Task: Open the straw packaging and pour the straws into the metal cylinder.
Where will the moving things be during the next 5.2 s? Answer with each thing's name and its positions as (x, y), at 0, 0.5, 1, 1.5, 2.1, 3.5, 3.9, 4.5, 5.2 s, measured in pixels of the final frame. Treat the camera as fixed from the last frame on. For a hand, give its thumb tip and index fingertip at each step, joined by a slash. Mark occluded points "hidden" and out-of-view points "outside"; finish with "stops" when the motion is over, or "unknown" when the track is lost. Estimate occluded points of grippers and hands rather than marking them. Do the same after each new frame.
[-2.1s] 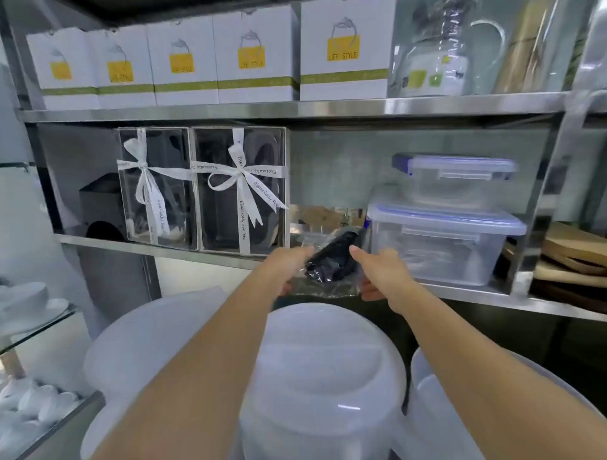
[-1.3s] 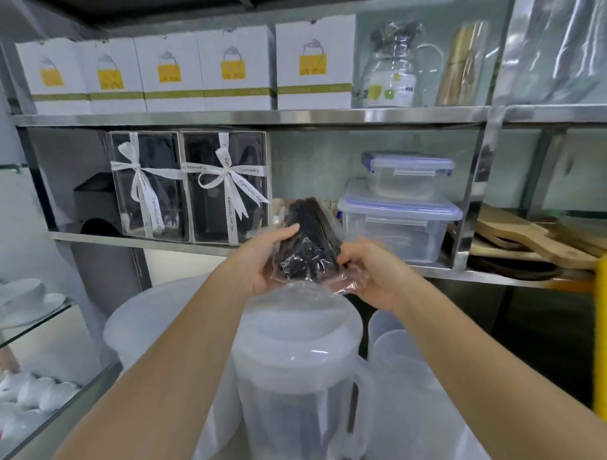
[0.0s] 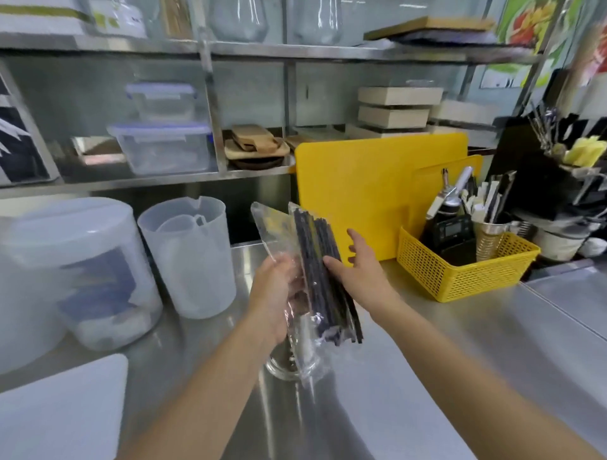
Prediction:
bundle of black straws: (326, 277) (406, 337) (430, 373) (440, 388) (471, 436) (427, 360) (427, 359) (448, 345) (449, 327)
clear plastic straw bag: (305, 289) (380, 346) (391, 398) (406, 401) (413, 405) (399, 385) (393, 381) (442, 326) (436, 275)
left hand: (294, 256)/(306, 259) (356, 318)/(349, 313) (353, 386)/(327, 363) (435, 397)/(419, 397) (463, 429)/(439, 415) (394, 366)/(371, 342) (392, 367)/(367, 346) (416, 330)/(417, 308) (379, 271)/(335, 240)
right hand: (321, 250)/(345, 227) (384, 322)/(376, 301) (415, 356)/(421, 325) (427, 334)/(421, 332) (429, 317)/(441, 327) (476, 418)/(446, 408) (459, 427)/(436, 408) (477, 337)/(478, 346) (488, 303)/(480, 301)

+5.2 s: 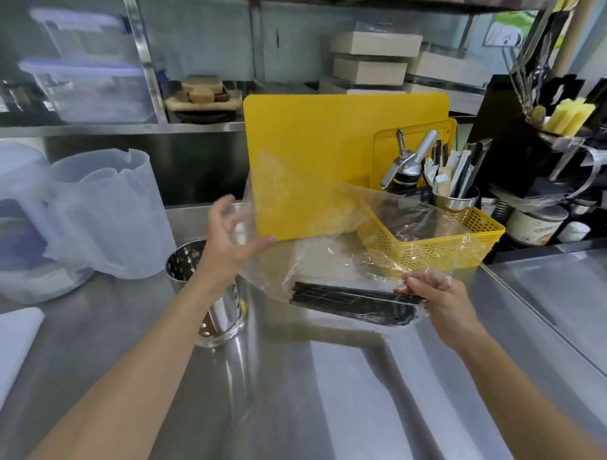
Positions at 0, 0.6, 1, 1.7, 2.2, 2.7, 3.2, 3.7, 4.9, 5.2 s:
bundle of black straws: (355, 304) (356, 278) (341, 250) (297, 232) (302, 220) (295, 221) (293, 227) (294, 233) (267, 227) (273, 231)
clear plastic straw bag: (351, 247) (343, 220) (318, 190) (250, 176) (255, 167) (258, 161) (267, 159) (266, 169) (236, 171) (244, 172)
left hand: (278, 237)/(242, 201) (243, 218)/(224, 208) (209, 198)/(205, 198) (176, 224)/(171, 229) (170, 205)/(165, 207) (218, 89)/(191, 33) (292, 81)/(295, 94) (294, 88)/(296, 107) (173, 109)/(178, 114) (178, 111)/(183, 115)
right hand: (406, 281)/(405, 279) (412, 229)/(413, 233) (394, 188)/(399, 193) (341, 167)/(344, 171) (333, 148)/(335, 151) (327, 151)/(330, 154) (339, 183)/(338, 181) (357, 213)/(351, 214) (329, 181)/(332, 196) (345, 194)/(337, 205)

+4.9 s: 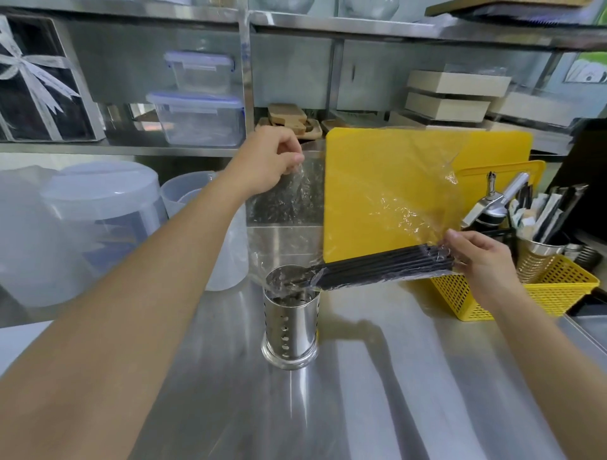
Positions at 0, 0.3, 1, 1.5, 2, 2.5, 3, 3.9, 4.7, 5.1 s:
bundle of black straws: (377, 267) (377, 269) (377, 264) (370, 254) (354, 250) (338, 241) (321, 256) (305, 269) (295, 280) (295, 280)
clear plastic straw bag: (351, 211) (354, 210) (366, 208) (348, 201) (322, 194) (298, 183) (286, 179) (272, 164) (271, 139) (315, 121)
left hand: (303, 152)/(306, 156) (306, 154)/(308, 157) (294, 161)/(295, 164) (271, 162)/(272, 165) (244, 171)/(247, 174) (216, 180)/(219, 182) (216, 191)/(214, 188) (198, 193)/(196, 191) (178, 158)/(179, 158) (217, 132)/(217, 132)
right hand: (447, 229)/(439, 241) (449, 238)/(439, 248) (452, 232)/(449, 236) (443, 208)/(444, 212) (433, 201)/(434, 197) (415, 161)/(413, 156) (402, 136)/(399, 135) (355, 148)/(353, 143) (367, 121)/(363, 123) (418, 96)/(418, 95)

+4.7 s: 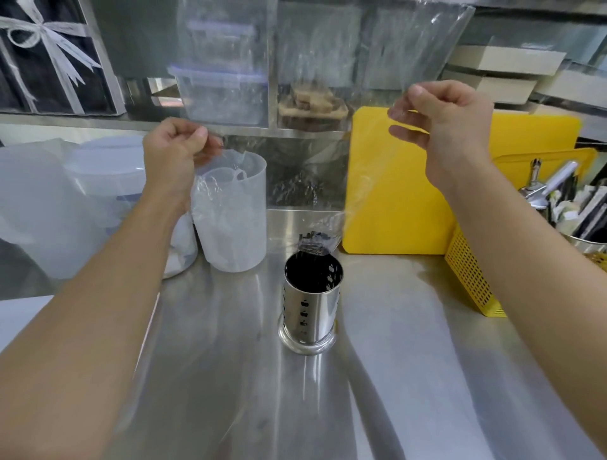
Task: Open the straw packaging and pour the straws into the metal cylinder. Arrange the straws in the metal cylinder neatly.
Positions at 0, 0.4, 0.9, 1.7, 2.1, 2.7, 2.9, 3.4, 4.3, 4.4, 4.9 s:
clear plastic straw bag: (303, 114) (362, 88) (535, 192) (516, 431) (460, 334) stops
left hand: (203, 132)/(205, 132) (244, 105)/(245, 105) (373, 185)/(377, 189) (411, 376)/(409, 376) (398, 335)/(383, 324) (290, 255)/(287, 255) (284, 251)/(281, 248) (296, 244)/(297, 251) (318, 258)/(313, 232) (320, 259)/(316, 231) (317, 252)/(315, 237)
right hand: (410, 95)/(407, 97) (473, 66)/(476, 64) (602, 177)/(604, 181) (557, 375)/(557, 382) (503, 308)/(515, 302) (340, 275)/(344, 264) (336, 268)/(344, 260) (330, 265)/(326, 265) (315, 257)/(318, 257) (316, 254)/(319, 257) (322, 240)/(335, 250)

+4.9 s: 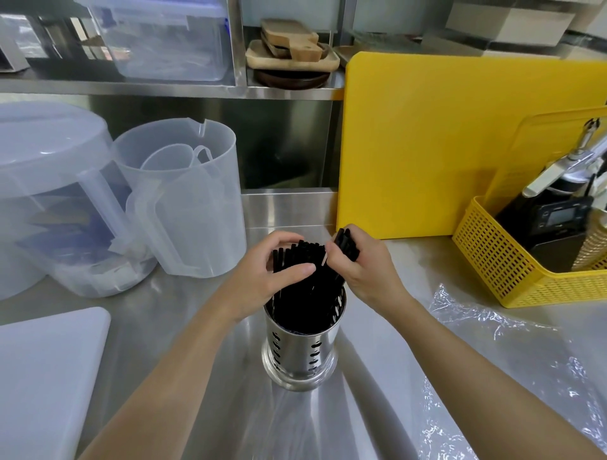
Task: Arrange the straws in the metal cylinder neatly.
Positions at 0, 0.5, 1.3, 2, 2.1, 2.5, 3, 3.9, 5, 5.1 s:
bundle of black straws: (308, 280) (386, 177) (313, 275) (307, 288) (306, 290) (310, 299) (234, 274) (280, 269) (308, 312) (309, 312)
left hand: (316, 267)/(311, 240) (307, 200)/(301, 173) (345, 254)/(353, 257) (335, 263)/(348, 264) (335, 261)/(348, 263) (336, 261)/(356, 265) (256, 235)/(279, 232) (311, 233)/(325, 232) (342, 290)/(360, 285) (345, 295)/(365, 287)
right hand: (321, 244)/(339, 257) (415, 90)/(419, 111) (326, 206)/(326, 241) (320, 220)/(323, 232) (319, 221)/(320, 230) (315, 231)/(316, 244) (411, 160)/(405, 157) (323, 210)/(312, 221) (319, 220)/(311, 217) (327, 212)/(323, 216)

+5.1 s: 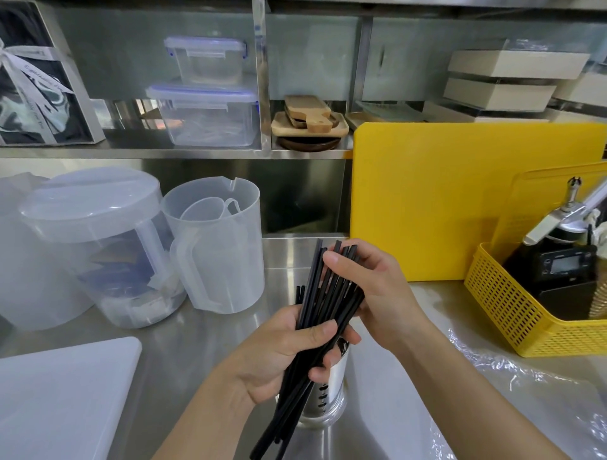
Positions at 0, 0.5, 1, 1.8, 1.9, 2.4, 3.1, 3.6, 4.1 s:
bundle of black straws: (311, 341) (304, 349) (297, 357) (304, 379) (307, 380) (290, 391) (295, 292) (266, 258) (248, 255)
left hand: (343, 328)/(359, 322) (343, 346)/(351, 329) (334, 344)/(338, 340) (340, 366)/(376, 362) (345, 369)/(378, 363) (326, 367)/(351, 365) (293, 230)/(310, 237) (253, 218)/(263, 228) (267, 223)/(270, 254)
right hand: (327, 258)/(325, 262) (338, 255)/(341, 263) (345, 253)/(347, 258) (331, 285)/(324, 294) (332, 280)/(330, 292) (418, 196)/(419, 214) (303, 295)/(306, 294) (348, 258)/(329, 264) (377, 246)/(375, 247)

